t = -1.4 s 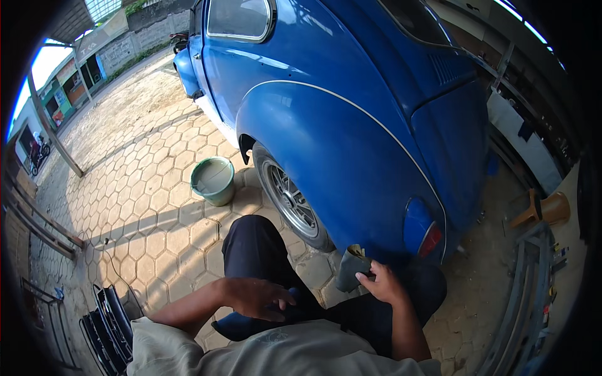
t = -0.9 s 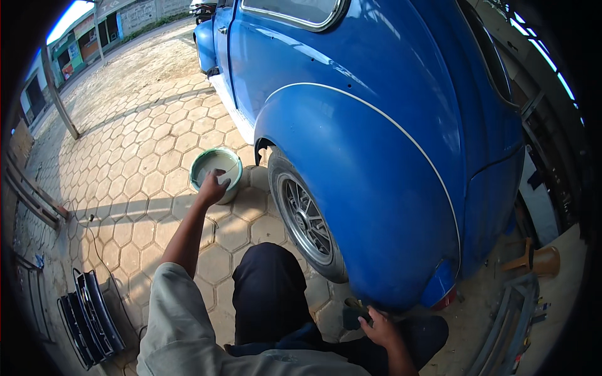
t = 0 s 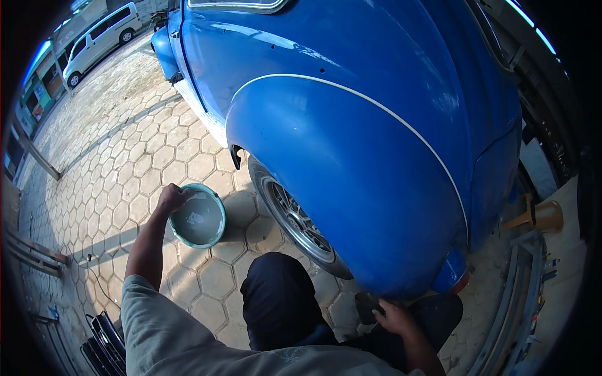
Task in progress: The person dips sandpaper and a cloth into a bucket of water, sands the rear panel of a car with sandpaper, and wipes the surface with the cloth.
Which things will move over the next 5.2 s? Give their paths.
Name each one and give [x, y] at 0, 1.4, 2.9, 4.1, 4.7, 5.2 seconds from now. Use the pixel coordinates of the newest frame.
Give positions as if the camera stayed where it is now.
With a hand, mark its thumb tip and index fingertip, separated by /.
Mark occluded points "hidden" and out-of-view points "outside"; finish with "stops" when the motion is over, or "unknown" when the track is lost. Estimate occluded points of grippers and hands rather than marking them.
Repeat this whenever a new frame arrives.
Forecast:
green plastic bucket: [198, 216] [210, 278] stops
folded gray sandpaper: [368, 307] [382, 300] [213, 270] [186, 260] [182, 268] [190, 275]
blue and gray microfiber cloth: [318, 337] [318, 337] [318, 337] [318, 337] [282, 337] [472, 210]
left hand: [188, 190]/[182, 199] [233, 305]/[234, 296] [215, 270]/[209, 269] [182, 255]/[183, 250] [177, 265]/[180, 258] [186, 271]/[186, 267]
right hand: [372, 311]/[375, 301] [389, 309]/[387, 296] [377, 296]/[373, 292] [391, 261]/[398, 236] [323, 339]/[322, 334] [520, 225]/[515, 197]

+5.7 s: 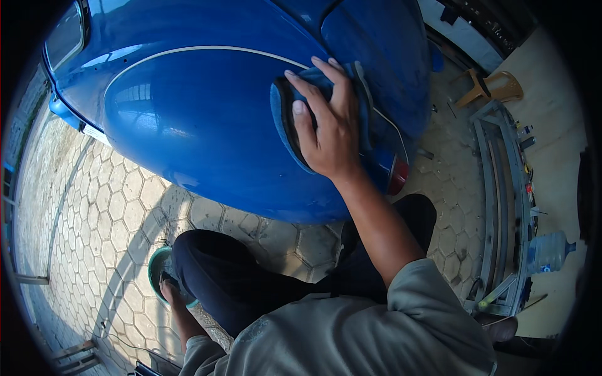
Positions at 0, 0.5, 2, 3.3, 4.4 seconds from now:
folded gray sandpaper: [169, 280] [164, 275] [133, 261] outside [116, 44]
blue and gray microfiber cloth: [318, 115] [301, 173] [307, 137] stops
left hand: [166, 279]/[166, 272] [163, 273]/[159, 263] [133, 257]/[120, 250] outside [127, 15]/[104, 51]
right hand: [301, 103]/[295, 71] [260, 214]/[239, 192] [296, 160]/[289, 114] [292, 163]/[292, 120] [297, 161]/[297, 118]

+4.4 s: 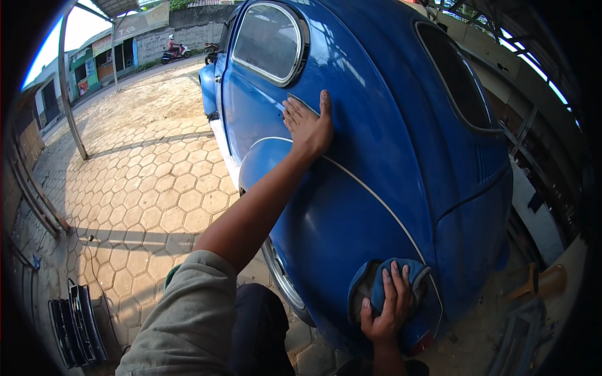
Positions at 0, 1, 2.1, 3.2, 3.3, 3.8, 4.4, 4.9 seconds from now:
folded gray sandpaper: [302, 107] [324, 99] [346, 109] [330, 101] [342, 95] [326, 71] [325, 51] [310, 47]
blue and gray microfiber cloth: [388, 290] [388, 290] [373, 227] [372, 226] [372, 226] [371, 224] stops
left hand: [326, 96]/[288, 100] [354, 103]/[309, 83] [374, 121]/[336, 88] [357, 97]/[308, 83] [373, 104]/[326, 77] [347, 86]/[318, 52] [342, 58]/[316, 33] [324, 57]/[305, 34]
right hand: [367, 299]/[387, 271] [366, 298]/[385, 269] [358, 228]/[357, 196] [355, 228]/[355, 196] [355, 227]/[354, 196] [350, 227]/[353, 194] [345, 227]/[351, 196] [338, 225]/[348, 192]

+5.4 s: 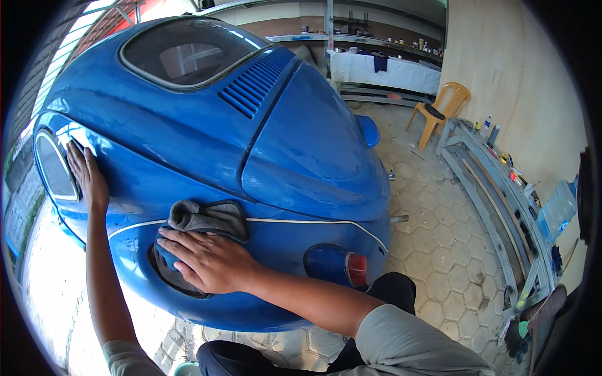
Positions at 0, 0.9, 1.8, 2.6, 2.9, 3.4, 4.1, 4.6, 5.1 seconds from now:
folded gray sandpaper: [77, 153] [83, 164] [78, 165] [100, 162] [109, 154] [100, 156] [108, 204] [126, 154] [108, 162]
blue and gray microfiber cloth: [199, 241] [201, 237] [193, 238] [198, 241] [189, 247] [182, 252] [159, 284] [159, 284] [190, 262]
left hand: [84, 150]/[68, 140] [94, 161]/[73, 154] [85, 163]/[69, 154] [109, 181]/[96, 150] [125, 165]/[101, 141] [111, 167]/[94, 148] [101, 216]/[87, 194] [157, 234]/[112, 213] [233, 248]/[199, 211]
right hand: [179, 265]/[162, 236] [172, 266]/[159, 238] [163, 264]/[152, 237] [177, 264]/[162, 239] [183, 262]/[166, 236] [187, 259]/[169, 237] [165, 222]/[157, 206] [129, 162]/[122, 131] [132, 175]/[99, 165]

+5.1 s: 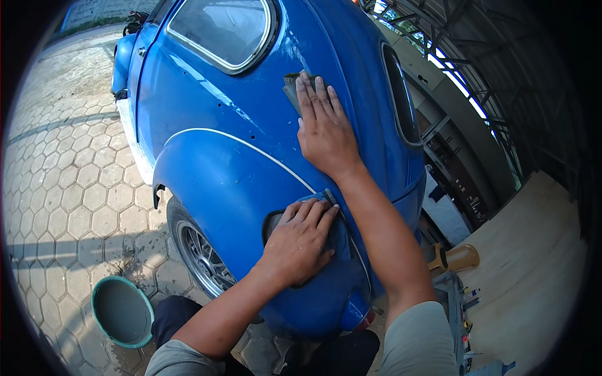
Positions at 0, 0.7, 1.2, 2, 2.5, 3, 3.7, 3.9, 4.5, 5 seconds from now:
folded gray sandpaper: [301, 91] [291, 52] [287, 70] [281, 72] [260, 92] [299, 52] [294, 35] [298, 76] [301, 57] [310, 81]
blue and gray microfiber cloth: [303, 233] [210, 158] [220, 164] [219, 166] [221, 164] [231, 169] [229, 167] [232, 166] [255, 182] [251, 188]
left hand: [331, 249]/[334, 206] [201, 150]/[184, 136] [230, 160]/[208, 137] [231, 161]/[208, 138] [230, 163]/[210, 137] [228, 174]/[225, 137] [236, 168]/[225, 148] [237, 170]/[227, 149] [280, 194]/[274, 159] [379, 293]/[388, 265]
right hand: [302, 122]/[295, 84] [275, 76]/[283, 45] [285, 94]/[278, 62] [281, 98]/[272, 67] [266, 113]/[254, 88] [293, 77]/[295, 48] [287, 55]/[292, 29] [290, 104]/[296, 71] [293, 83]/[298, 51] [302, 110]/[307, 75]

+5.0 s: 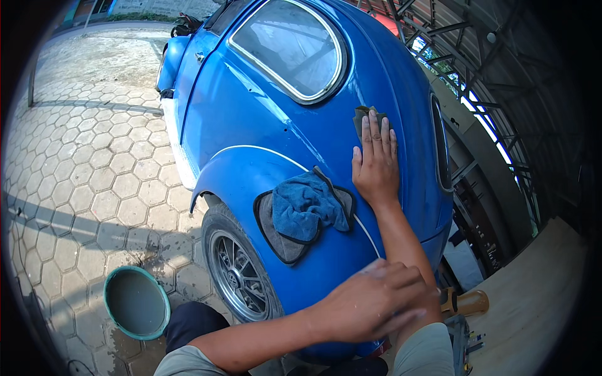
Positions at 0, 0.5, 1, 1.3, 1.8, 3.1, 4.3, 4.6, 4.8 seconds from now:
folded gray sandpaper: [369, 123] [368, 123] [364, 120] [362, 79] [352, 115] [339, 110] [345, 172] [347, 176] [313, 134]
blue and gray microfiber cloth: [304, 211] [304, 211] [304, 211] [303, 208] [289, 197] [290, 200] [272, 188] [273, 187] [268, 184]
left hand: [409, 316]/[419, 293] outside outside/[444, 370] [342, 228]/[341, 195] [308, 193]/[297, 175] [299, 195]/[294, 177] [276, 182]/[269, 167] [278, 184]/[270, 167] [273, 181]/[267, 166]
right hand: [358, 148]/[366, 117] [360, 148]/[364, 116] [358, 145]/[363, 113] [351, 96]/[361, 72] [346, 138]/[350, 107] [335, 128]/[330, 101] [353, 198]/[340, 171] [350, 203]/[341, 174] [313, 155]/[305, 129]

